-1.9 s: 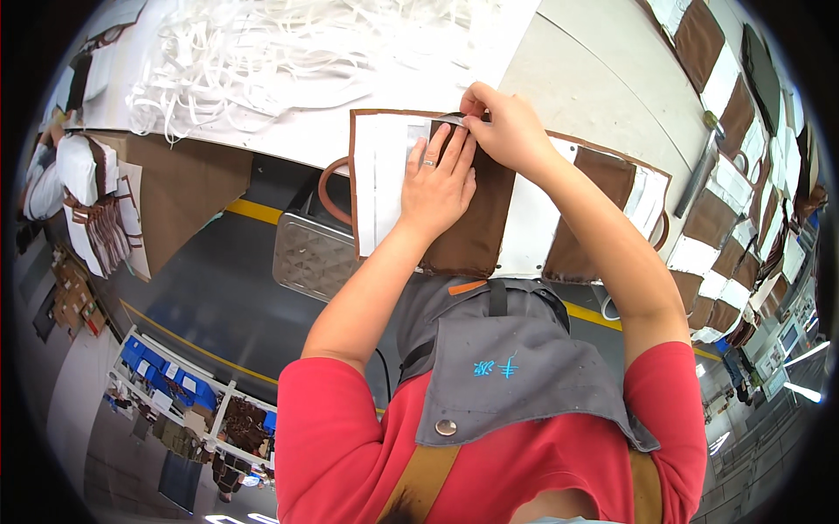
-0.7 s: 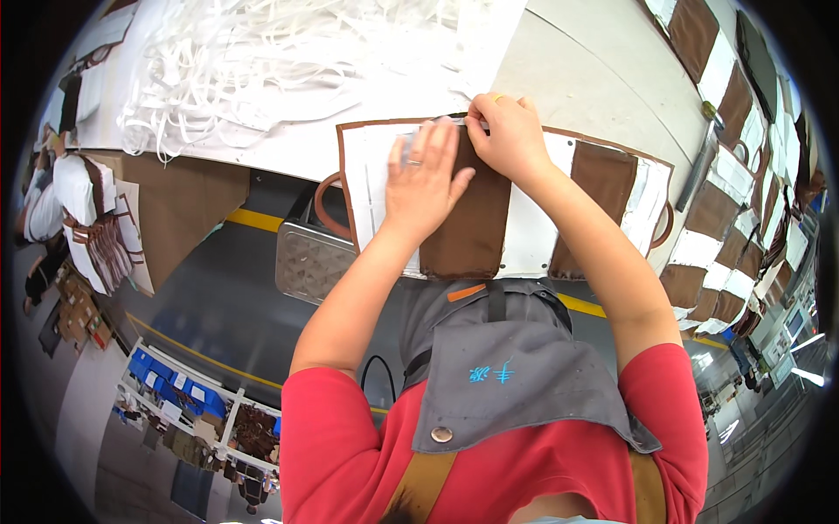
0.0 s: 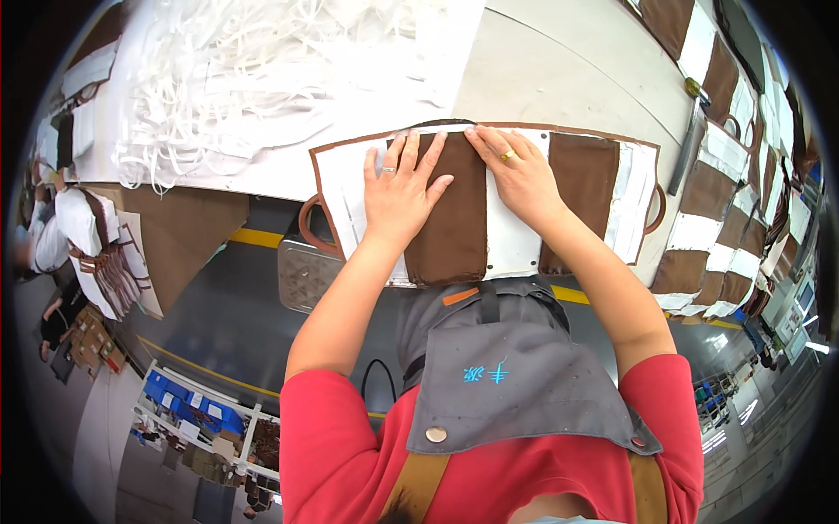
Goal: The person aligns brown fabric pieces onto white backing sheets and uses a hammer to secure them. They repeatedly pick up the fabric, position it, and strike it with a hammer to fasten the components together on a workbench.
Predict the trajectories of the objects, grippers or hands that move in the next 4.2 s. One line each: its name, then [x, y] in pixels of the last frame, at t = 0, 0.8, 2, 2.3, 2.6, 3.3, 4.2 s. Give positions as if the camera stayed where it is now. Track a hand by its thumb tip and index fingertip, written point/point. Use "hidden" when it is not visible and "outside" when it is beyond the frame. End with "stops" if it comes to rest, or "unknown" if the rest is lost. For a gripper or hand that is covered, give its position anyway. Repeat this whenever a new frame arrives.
left hand: [447, 176]/[440, 136] [430, 148]/[423, 122] [410, 135]/[418, 120] [405, 141]/[419, 129] [402, 144]/[409, 125] [382, 165]/[392, 136] [379, 179]/[378, 153]
right hand: [499, 162]/[470, 130] [481, 141]/[469, 122] [463, 138]/[445, 117] [461, 144]/[440, 124] [488, 140]/[466, 120] [460, 146]/[430, 127] [410, 137]/[384, 131]

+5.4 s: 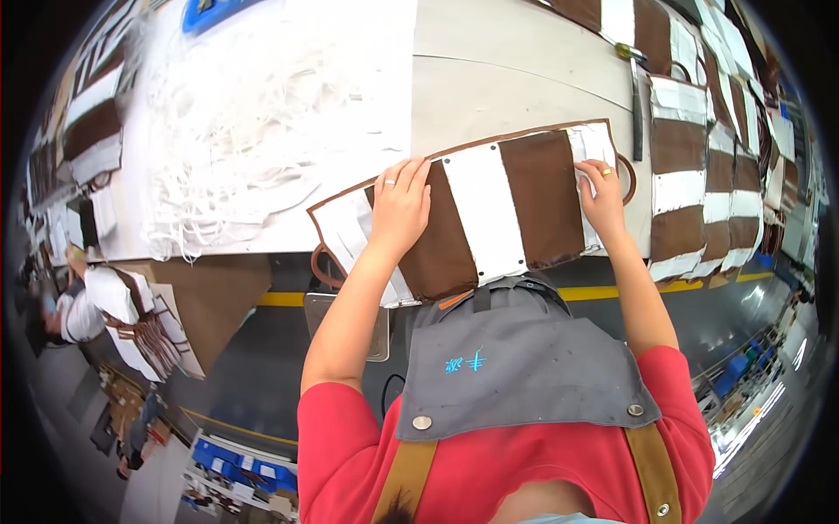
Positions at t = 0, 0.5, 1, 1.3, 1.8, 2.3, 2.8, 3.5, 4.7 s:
mallet hammer with black handle: [637, 100] [637, 100] [637, 100] [637, 100] [637, 100] [637, 100] [624, 96] [538, 165] [477, 191]
left hand: [423, 191]/[426, 166] [421, 195]/[431, 164] [439, 173]/[439, 144] [450, 169]/[456, 143] [451, 166]/[457, 148] [449, 177]/[467, 162] [464, 181]/[481, 163] [462, 184]/[477, 169] [413, 199]/[417, 178]
right hand: [584, 177]/[578, 164] [516, 165]/[504, 143] [559, 121]/[554, 106] [500, 154]/[492, 135] [490, 154]/[476, 146] [576, 99]/[583, 89] [621, 112]/[620, 93] [546, 192]/[530, 156] [490, 206]/[460, 177]

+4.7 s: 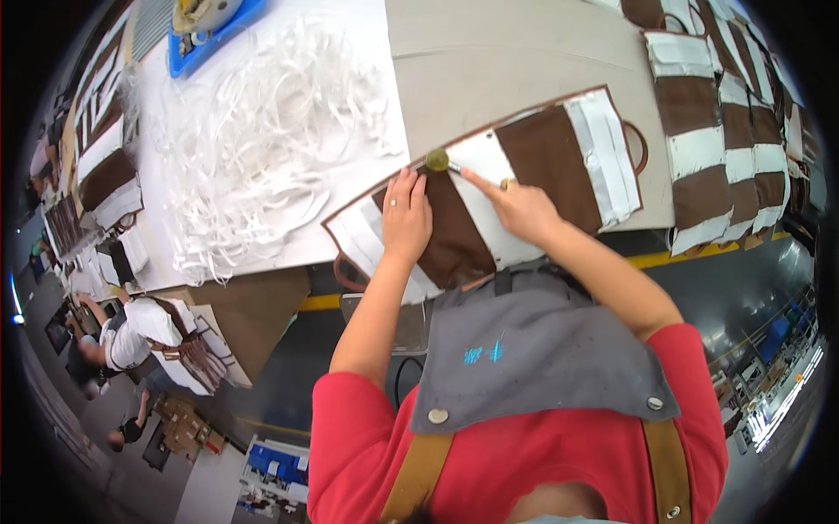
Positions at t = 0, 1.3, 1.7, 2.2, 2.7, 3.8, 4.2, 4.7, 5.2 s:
mallet hammer with black handle: [482, 182] [582, 133] [630, 125] [633, 122] [634, 122] [636, 106] stops
left hand: [423, 197]/[423, 177] [497, 151]/[508, 123] [510, 167]/[510, 131] [531, 167]/[511, 128] [531, 159]/[516, 122] [538, 159]/[533, 125] [536, 156]/[525, 119] stops
right hand: [499, 195]/[463, 171] [578, 150]/[572, 115] [619, 133]/[620, 110] [542, 134]/[531, 120] [627, 106]/[631, 92] [550, 104]/[552, 96] [547, 114]/[544, 105] [554, 129]/[539, 115] [561, 125]/[556, 108]

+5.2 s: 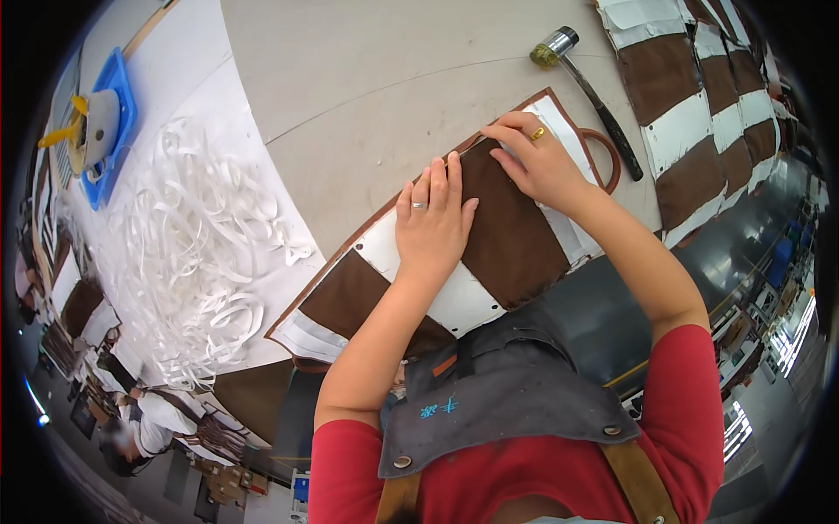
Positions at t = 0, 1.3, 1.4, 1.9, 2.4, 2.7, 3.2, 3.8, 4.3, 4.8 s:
mallet hammer with black handle: [596, 101] [574, 132] [547, 165] [527, 164] [504, 190] [498, 193] [488, 178] [465, 185] [408, 240] [403, 247]
left hand: [469, 201]/[453, 158] [439, 215]/[438, 182] [438, 211]/[438, 182] [440, 210]/[440, 179] [443, 210]/[437, 179] [442, 212]/[432, 181] [430, 227]/[424, 200] [408, 249]/[406, 228] [367, 273]/[353, 252] [361, 270]/[350, 255]
right hand: [498, 151]/[486, 133] [575, 141]/[566, 103] [553, 181]/[534, 140] [530, 191]/[515, 147] [517, 202]/[490, 162] [509, 204]/[478, 165] [497, 197]/[460, 159] [483, 205]/[436, 171] [433, 242]/[376, 225] [431, 243]/[375, 232]

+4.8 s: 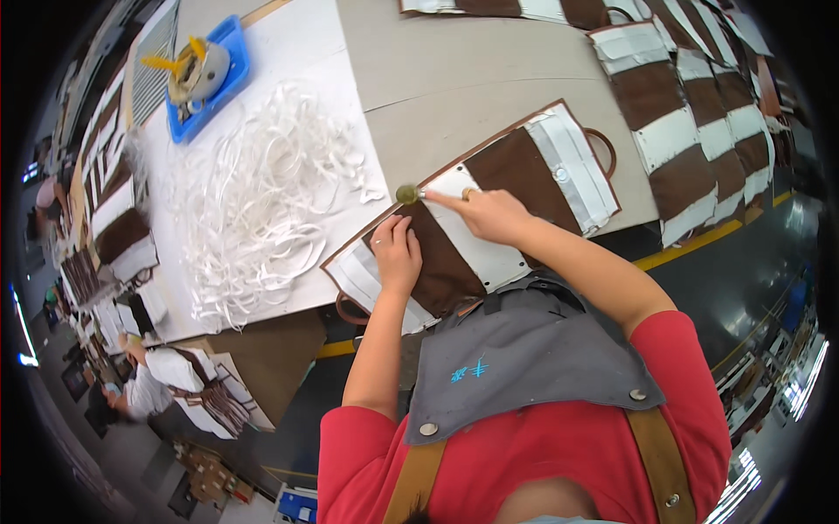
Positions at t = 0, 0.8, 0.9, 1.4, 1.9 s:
mallet hammer with black handle: [452, 203] [604, 109] stops
left hand: [412, 230]/[406, 214] [439, 172]/[423, 178] [439, 171]/[423, 176] [441, 176]/[426, 183] [461, 162]/[453, 149]
right hand: [472, 207]/[432, 190] [539, 121]/[523, 102] [531, 116]/[515, 102] [554, 115]/[539, 101] [542, 118]/[521, 105]

